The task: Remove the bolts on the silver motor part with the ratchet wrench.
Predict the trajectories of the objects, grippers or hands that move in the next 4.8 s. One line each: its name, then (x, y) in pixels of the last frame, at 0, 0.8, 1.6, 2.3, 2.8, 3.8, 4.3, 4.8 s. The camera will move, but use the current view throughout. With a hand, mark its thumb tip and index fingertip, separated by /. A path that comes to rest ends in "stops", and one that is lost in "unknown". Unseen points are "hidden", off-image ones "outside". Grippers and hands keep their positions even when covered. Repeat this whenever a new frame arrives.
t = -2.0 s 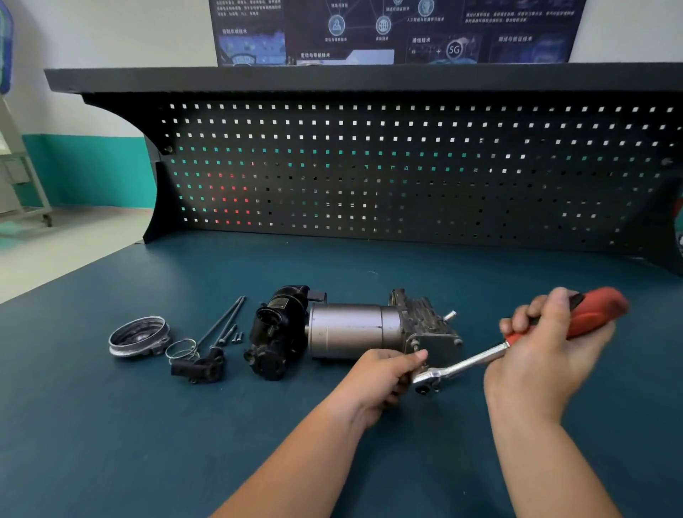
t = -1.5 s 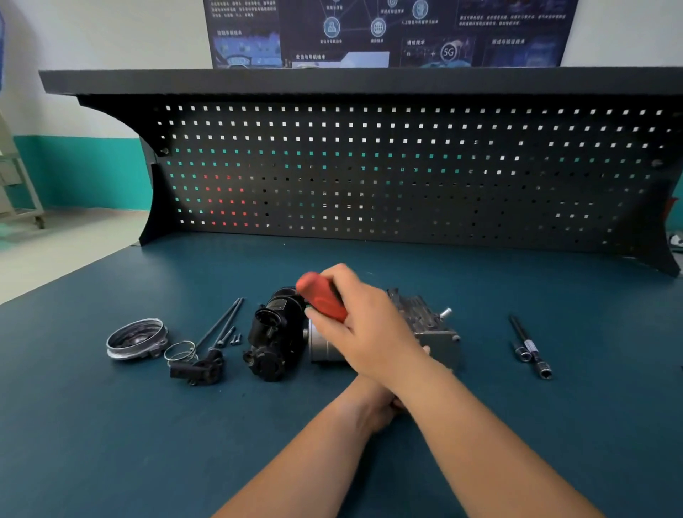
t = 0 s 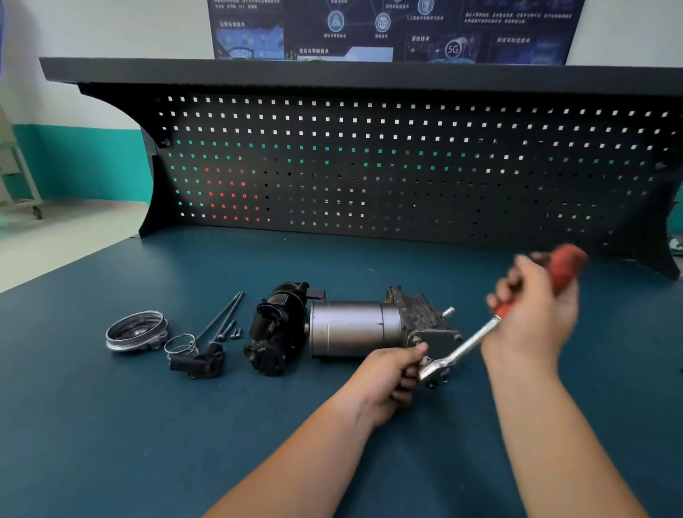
red-handled ratchet wrench: (497, 318) (393, 275) (489, 314) (513, 342) (444, 280) (502, 313) (359, 362) (482, 315)
left hand: (424, 348)/(413, 362) (415, 373)/(404, 370) (428, 352)/(418, 373) (428, 352)/(415, 366) (424, 365)/(412, 372) (435, 348)/(423, 367) unknown
right hand: (516, 260)/(535, 264) (362, 256)/(371, 248) (496, 247)/(516, 241) (546, 300)/(556, 306) (412, 256)/(427, 242) (517, 255)/(533, 249) (334, 371)/(312, 345) (443, 289)/(458, 272)

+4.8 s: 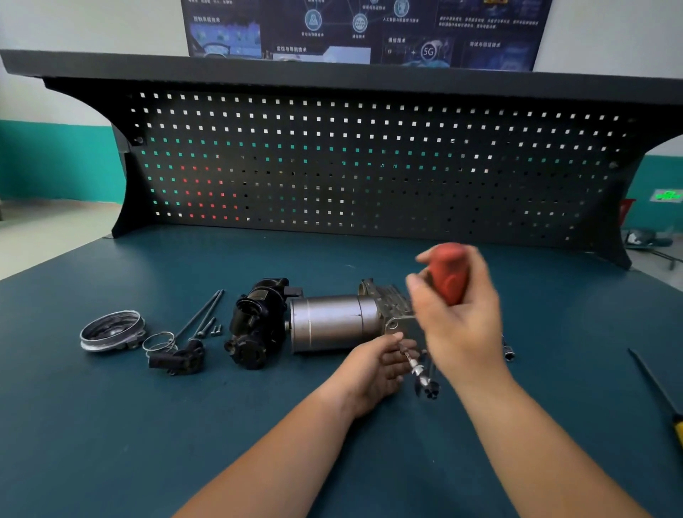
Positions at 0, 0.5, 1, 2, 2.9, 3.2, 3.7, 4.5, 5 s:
red-handled ratchet wrench: (444, 299) (530, 326) (544, 352) (498, 388) (479, 385) (479, 385) (479, 385) (482, 388) (520, 362)
short silver bolt: (394, 326) (394, 326) (407, 345) (439, 388) hidden hidden hidden (196, 324) (196, 324)
left hand: (400, 339)/(413, 344) (408, 353)/(417, 345) (541, 493)/(531, 449) (444, 393)/(451, 389) (188, 306)/(193, 306) (196, 321)/(194, 314) (186, 324)/(192, 320) (448, 401)/(446, 384) (527, 403)/(512, 360)
right hand: (409, 277)/(422, 260) (537, 269)/(552, 265) (578, 314)/(590, 321) (498, 426)/(480, 424) (280, 416)/(280, 417) (285, 413)/(284, 411) (287, 412)/(283, 409) (464, 337)/(482, 332) (504, 322)/(510, 302)

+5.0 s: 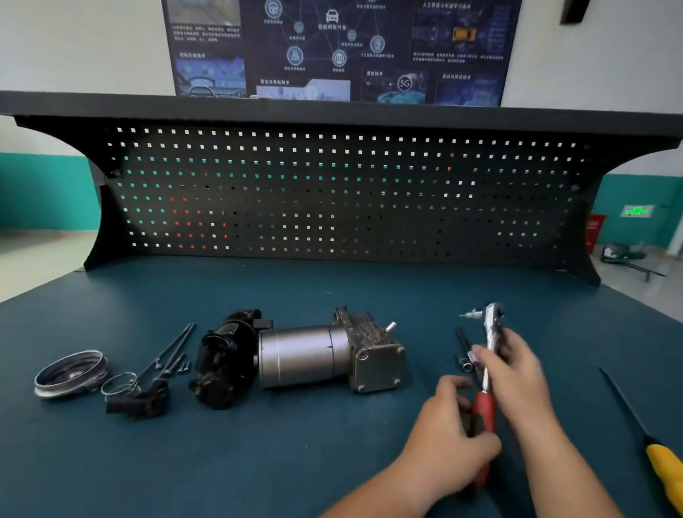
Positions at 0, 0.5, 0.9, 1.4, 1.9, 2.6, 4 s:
red-handled ratchet wrench: (486, 390) (497, 344) (451, 406) (448, 417) (450, 421) (482, 410) (477, 393)
left hand: (494, 434)/(480, 388) (418, 351)/(405, 322) (383, 367)/(398, 340) (370, 360)/(373, 381) (403, 378)/(411, 392) (405, 374)/(413, 388) (394, 381)/(409, 349)
right hand: (472, 348)/(477, 328) (480, 333)/(490, 294) (426, 413)/(426, 412) (430, 430)/(432, 427) (432, 432)/(439, 434) (477, 400)/(483, 412) (498, 360)/(497, 381)

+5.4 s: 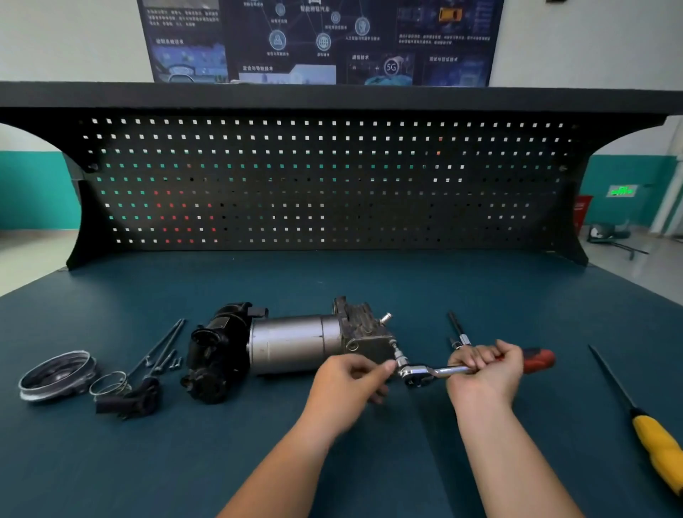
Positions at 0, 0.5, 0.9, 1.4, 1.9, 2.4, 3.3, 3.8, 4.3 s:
red-handled ratchet wrench: (475, 367) (464, 328) (346, 324) (473, 361) (478, 343) (480, 350) (478, 353) (477, 364) (477, 363)
left hand: (392, 359)/(386, 379) (409, 357)/(411, 366) (399, 363)/(414, 364) (409, 357)/(425, 368) (401, 347)/(420, 360) (398, 358)/(401, 326) (387, 354)/(395, 334) (371, 358)/(384, 331) (385, 369)/(399, 354)
right hand: (490, 338)/(495, 358) (455, 290)/(468, 305) (328, 329)/(347, 336) (487, 331)/(494, 347) (487, 309)/(492, 331) (491, 311)/(502, 332) (490, 316)/(496, 334) (492, 331)/(492, 353) (492, 334)/(497, 348)

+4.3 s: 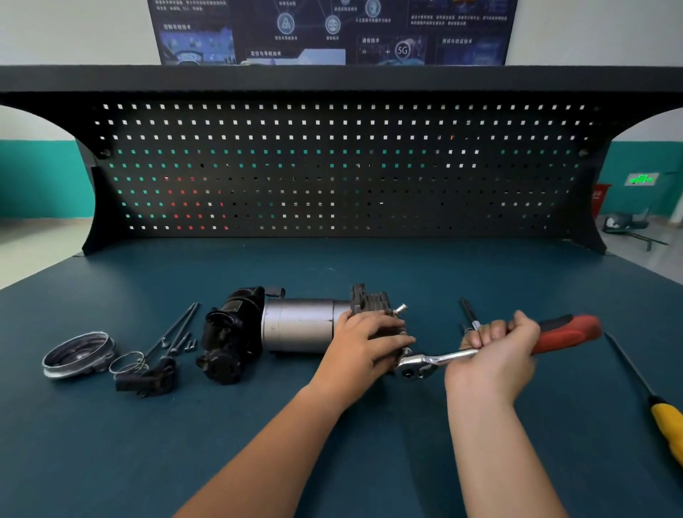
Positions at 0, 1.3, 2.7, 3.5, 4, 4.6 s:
red-handled ratchet wrench: (493, 347) (424, 276) (486, 320) (410, 278) (488, 311) (415, 286)
left hand: (398, 353)/(413, 338) (397, 353)/(411, 321) (407, 356)/(416, 333) (398, 364)/(407, 346) (409, 361)/(416, 338) (388, 355)/(405, 333)
right hand: (508, 318)/(515, 332) (393, 258)/(410, 270) (493, 283)/(501, 301) (378, 268)/(395, 279) (527, 241)/(532, 252) (373, 222)/(391, 230)

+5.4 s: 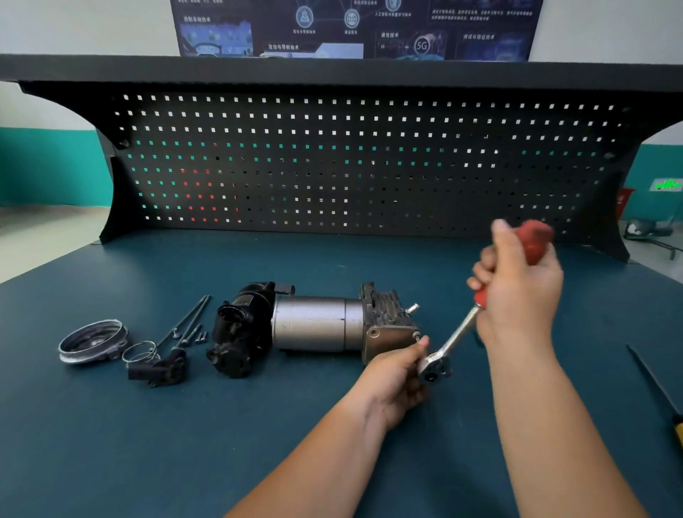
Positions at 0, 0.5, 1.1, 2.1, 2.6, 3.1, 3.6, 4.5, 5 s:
red-handled ratchet wrench: (479, 305) (465, 290) (476, 296) (422, 288) (508, 321) (392, 259) (510, 323) (474, 299) (490, 299)
left hand: (431, 340)/(435, 355) (429, 347)/(435, 360) (430, 347)/(439, 361) (426, 352)/(434, 352) (426, 347)/(439, 358) (426, 360)/(434, 355) (427, 345)/(435, 354) stops
right hand: (495, 222)/(508, 239) (459, 209)/(473, 220) (483, 217)/(496, 229) (386, 217)/(395, 221) (550, 261)/(556, 273) (356, 239)/(364, 236) (548, 269)/(549, 281) (479, 249)/(483, 231) (511, 249)/(523, 244)

